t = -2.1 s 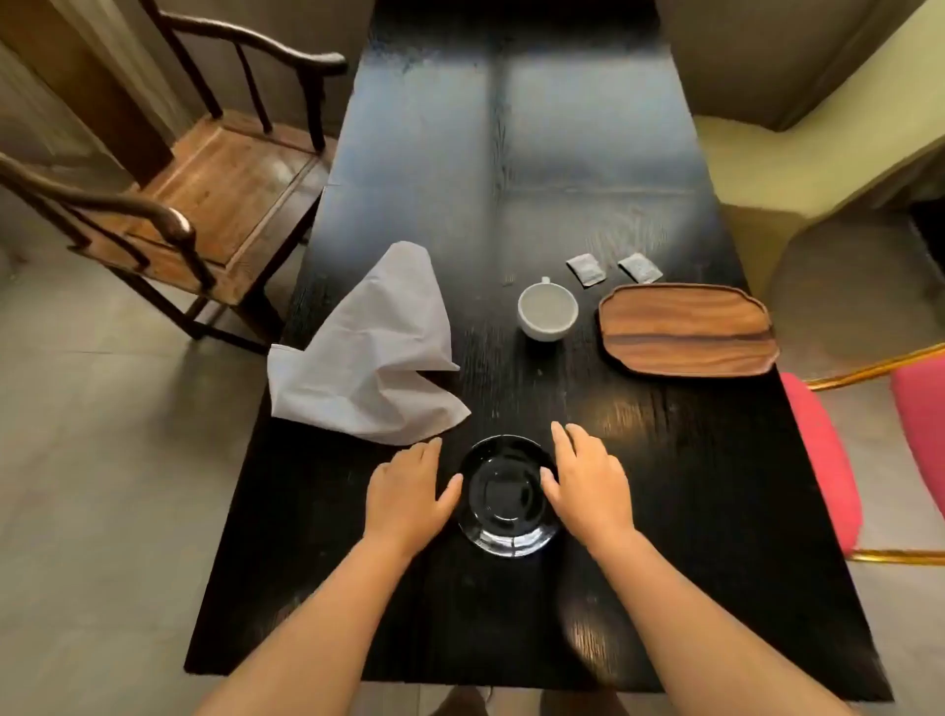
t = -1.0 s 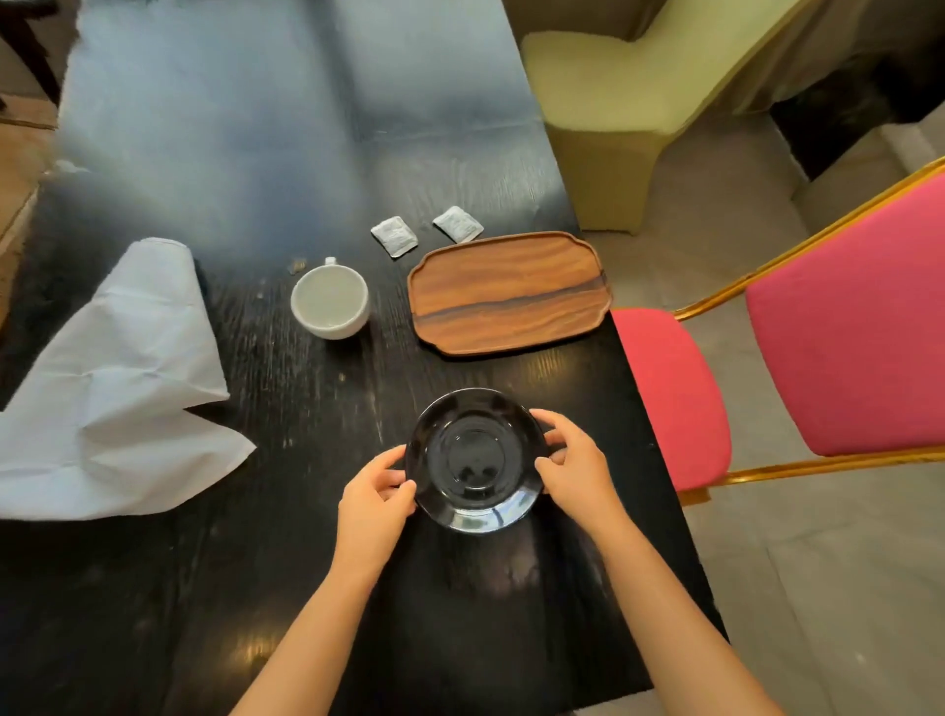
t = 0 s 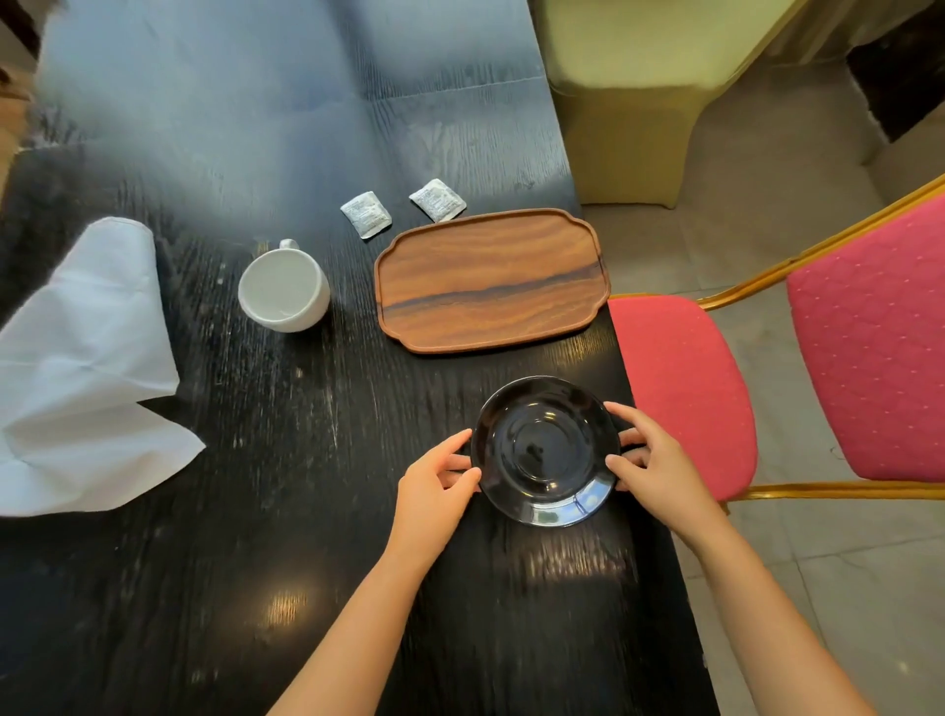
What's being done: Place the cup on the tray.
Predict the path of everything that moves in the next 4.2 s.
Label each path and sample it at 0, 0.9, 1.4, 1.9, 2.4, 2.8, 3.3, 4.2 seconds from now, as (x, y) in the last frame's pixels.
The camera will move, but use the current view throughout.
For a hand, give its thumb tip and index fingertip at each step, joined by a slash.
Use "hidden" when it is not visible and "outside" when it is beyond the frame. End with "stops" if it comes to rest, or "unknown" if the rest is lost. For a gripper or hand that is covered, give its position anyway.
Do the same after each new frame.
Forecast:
white cup: (283, 289) (286, 290) (298, 304) (440, 363) (551, 425) (547, 445) stops
left hand: (473, 470)/(468, 425) (281, 341)/(275, 331) (263, 339)/(232, 306) (407, 382)/(401, 350) (524, 446)/(510, 412) (525, 463)/(505, 432) (512, 470)/(500, 430) (510, 471)/(494, 427)
right hand: (612, 455)/(604, 403) (325, 311)/(325, 294) (335, 346)/(341, 320) (464, 415)/(467, 359) (591, 439)/(593, 402) (586, 456)/(582, 419) (587, 458)/(586, 421) (590, 452)/(594, 408)

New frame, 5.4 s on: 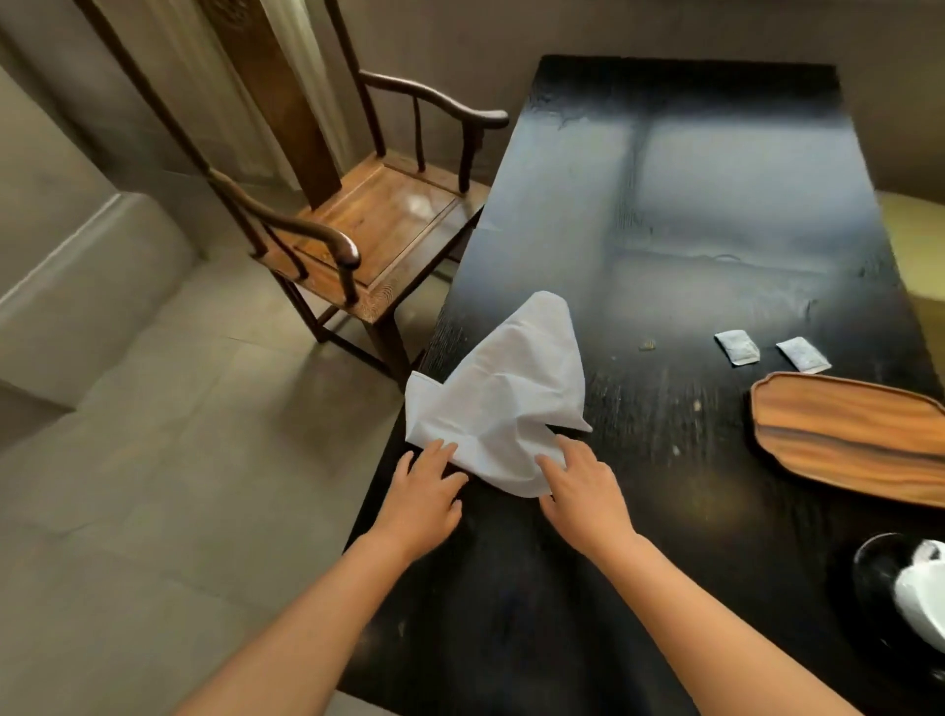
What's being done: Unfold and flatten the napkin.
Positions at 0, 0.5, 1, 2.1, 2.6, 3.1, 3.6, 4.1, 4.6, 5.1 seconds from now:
white cloth napkin: (506, 399) (506, 401) (513, 375) (626, 434) (601, 346) (636, 292) (566, 451) (560, 505) (558, 549) (558, 559)
left hand: (462, 497)/(465, 475) (471, 472)/(484, 446) (491, 388)/(479, 322) (497, 316)/(490, 317) (461, 191)/(466, 196) (428, 268)/(445, 256) (426, 553)/(435, 540) (409, 641)/(411, 635) (395, 705)/(397, 696) (529, 667)/(537, 611)
right hand: (551, 504)/(546, 474) (534, 501)/(531, 486) (530, 419)/(537, 376) (767, 261)/(716, 276) outside (933, 330)/(927, 324) (692, 635)/(688, 624) outside outside (569, 690)/(594, 635)

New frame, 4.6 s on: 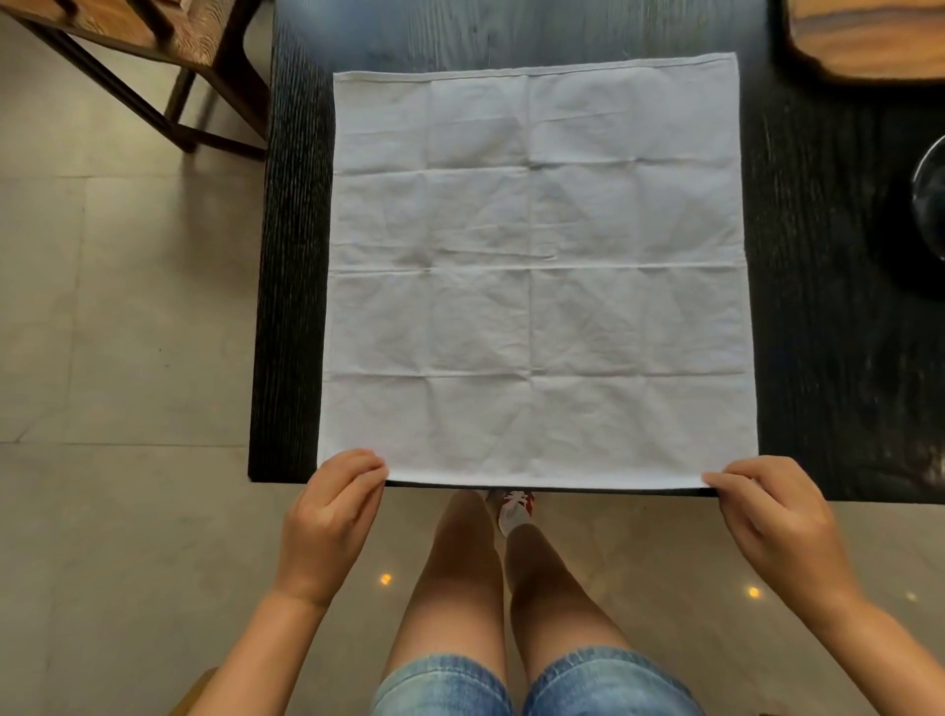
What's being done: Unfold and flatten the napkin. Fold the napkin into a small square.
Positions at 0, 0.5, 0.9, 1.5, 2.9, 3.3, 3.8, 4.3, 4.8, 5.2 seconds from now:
white cloth napkin: (532, 269) (534, 273) (532, 272) (531, 272) (532, 277) (533, 267) (533, 272) (534, 292) (537, 223) (536, 219)
left hand: (377, 477)/(378, 469) (519, 398)/(517, 334) (437, 382)/(415, 320) (494, 290)/(493, 227) (424, 153)/(400, 84) (467, 427)/(450, 373) (415, 477)/(419, 455) (402, 447)/(413, 438) (407, 145)/(407, 144) (413, 130)/(409, 133)
right hand: (730, 481)/(719, 473) (570, 406)/(593, 341) (653, 393)/(687, 336) (593, 281)/(598, 224) (680, 127)/(711, 60) (603, 422)/(601, 381) (651, 485)/(637, 465) (660, 473)/(655, 472) (660, 160)/(665, 160) (642, 122)/(647, 122)

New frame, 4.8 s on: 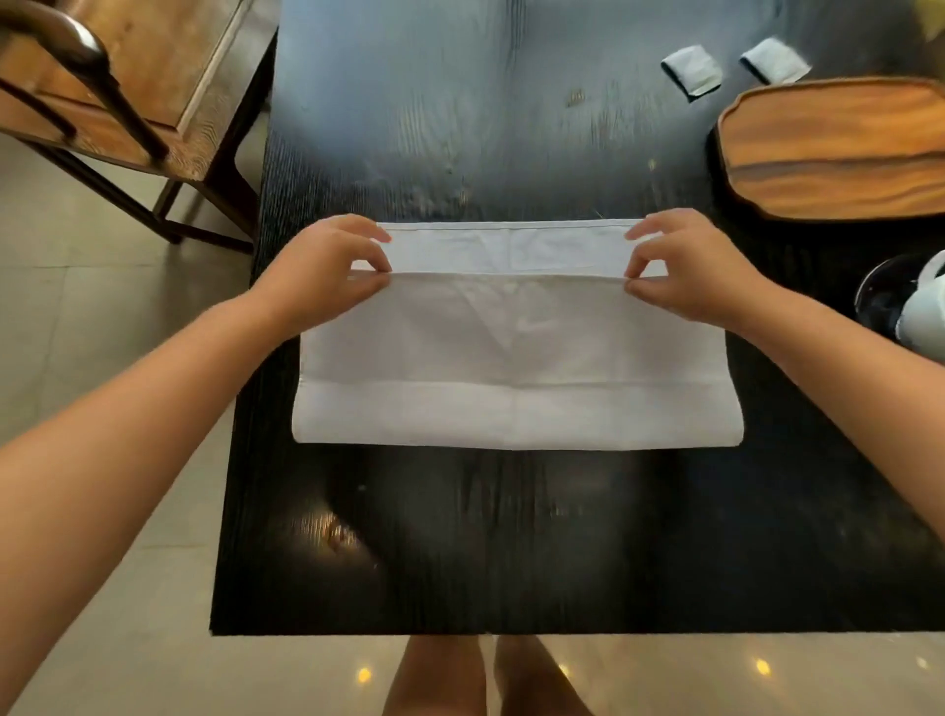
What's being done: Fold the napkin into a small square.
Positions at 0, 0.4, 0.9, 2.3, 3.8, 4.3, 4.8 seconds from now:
white cloth napkin: (514, 340) (513, 332) (510, 322) (521, 421) (516, 418) (510, 417) (512, 424)
left hand: (387, 279)/(387, 277) (393, 257)/(389, 260) (392, 218)/(393, 214) (530, 423)/(505, 360) (398, 470)/(360, 405) (399, 470)/(361, 405) (589, 509)/(575, 436)
right hand: (624, 289)/(629, 288) (605, 251)/(610, 252) (609, 214)/(604, 213) (624, 315)/(622, 318) (454, 490)/(465, 420) (656, 494)/(671, 427) (723, 503)/(764, 471)

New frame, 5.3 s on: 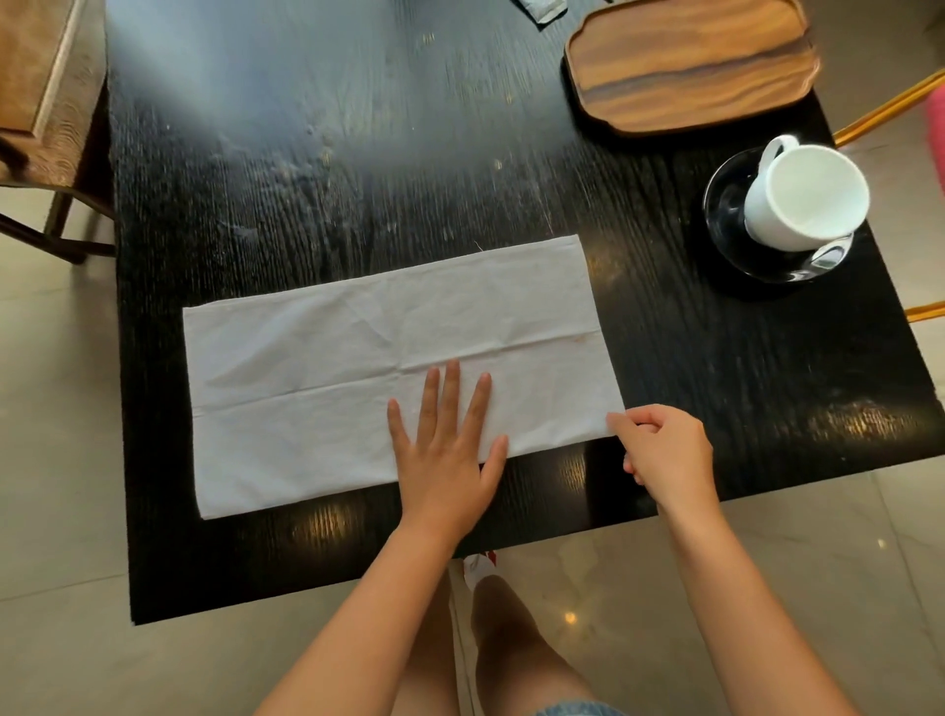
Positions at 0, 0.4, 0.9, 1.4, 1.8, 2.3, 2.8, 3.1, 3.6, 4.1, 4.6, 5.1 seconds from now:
white cloth napkin: (402, 371) (402, 369) (352, 382) (284, 367) (273, 383) (288, 391) (374, 396) (413, 397) stops
left hand: (497, 435)/(476, 374) (498, 436)/(477, 375) (463, 280)/(475, 297) (248, 310)/(261, 292) (193, 320)/(202, 324) (175, 350)/(185, 350) (265, 353)/(257, 312) (330, 370)/(318, 319) (330, 370)/(317, 315) (332, 370)/(316, 315) (457, 417)/(435, 350) (365, 477)/(345, 415)
right hand: (617, 413)/(617, 421) (621, 411)/(629, 391) (502, 379)/(502, 375) (225, 438)/(225, 435) (211, 492)/(200, 489) (197, 505)/(211, 481) (341, 470)/(340, 402) (367, 428)/(372, 364) (464, 345)/(465, 284) (446, 439)/(449, 373) (501, 449)/(506, 384) (503, 450)/(503, 387)

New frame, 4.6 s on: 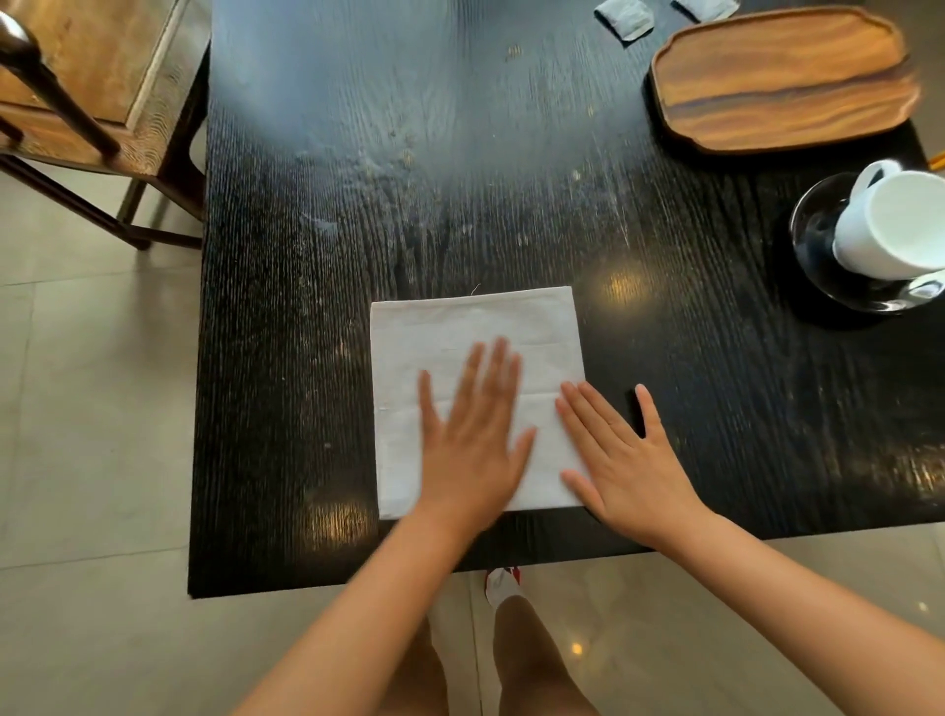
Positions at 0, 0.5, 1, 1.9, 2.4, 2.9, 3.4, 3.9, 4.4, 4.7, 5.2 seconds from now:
white cloth napkin: (480, 400) (480, 399) (479, 425) (465, 421) (469, 411) (468, 408) (469, 406) (470, 408) (446, 437) (475, 424) (483, 443)
left hand: (525, 422)/(507, 353) (424, 474)/(407, 411) (424, 579)/(419, 478) (358, 460)/(360, 449) (365, 394)/(368, 415) (413, 402)/(384, 353) (415, 407)/(391, 357) (419, 407)/(397, 352) (476, 377)/(448, 313) (529, 389)/(524, 314) (463, 451)/(465, 390)
right hand: (565, 459)/(571, 394) (566, 460)/(568, 396) (580, 553)/(568, 470) (586, 410)/(586, 413) (563, 356)/(565, 369) (562, 357)/(568, 372) (448, 409)/(443, 353) (540, 403)/(544, 340) (549, 507)/(529, 472) (546, 532)/(521, 501) (556, 545)/(530, 532)

